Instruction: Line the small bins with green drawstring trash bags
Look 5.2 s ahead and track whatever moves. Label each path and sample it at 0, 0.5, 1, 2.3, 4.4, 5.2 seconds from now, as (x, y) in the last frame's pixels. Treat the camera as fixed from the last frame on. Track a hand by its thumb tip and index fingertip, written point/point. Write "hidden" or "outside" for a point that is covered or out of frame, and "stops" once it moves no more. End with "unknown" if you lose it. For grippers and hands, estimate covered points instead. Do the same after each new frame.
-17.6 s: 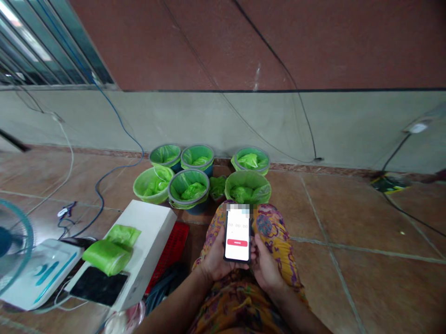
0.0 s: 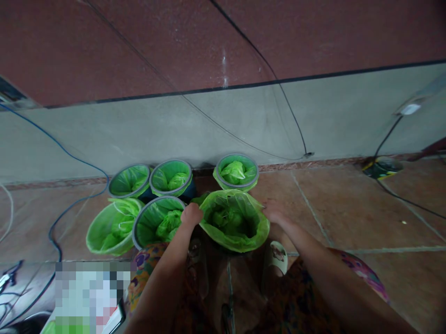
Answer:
green drawstring trash bag: (233, 220) (233, 218) (231, 217) (231, 226) (232, 232) (232, 231)
left hand: (200, 212)/(199, 213) (200, 208)/(199, 214) (194, 207)/(196, 204) (238, 203)/(243, 209) (234, 211)/(238, 210) (239, 204)/(243, 203)

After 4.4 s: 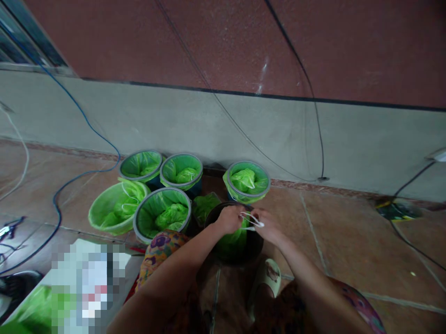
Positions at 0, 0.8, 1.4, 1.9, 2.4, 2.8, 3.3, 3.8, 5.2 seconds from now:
green drawstring trash bag: (235, 240) (238, 240) (236, 237) (244, 235) (252, 236) (257, 238) (251, 238) (250, 238) (246, 241)
left hand: (241, 219)/(245, 219) (250, 214)/(254, 214) (241, 211)/(244, 214) (229, 209)/(230, 213) (243, 206)/(240, 214) (252, 219)/(251, 222) (246, 215)/(245, 214) (241, 216)/(244, 215) unknown

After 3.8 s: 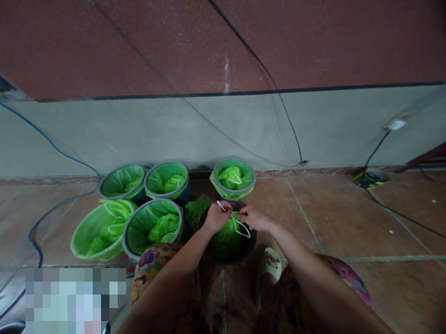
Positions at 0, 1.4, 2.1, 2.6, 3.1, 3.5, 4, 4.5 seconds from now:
green drawstring trash bag: (227, 237) (228, 240) (207, 239) (203, 241) (185, 223) (186, 156) (175, 164) (163, 173)
right hand: (238, 217)/(239, 223) (243, 214)/(240, 216) (229, 213)/(228, 216) (232, 213)/(233, 193) (229, 198)/(227, 197) (209, 155)/(213, 155) unknown

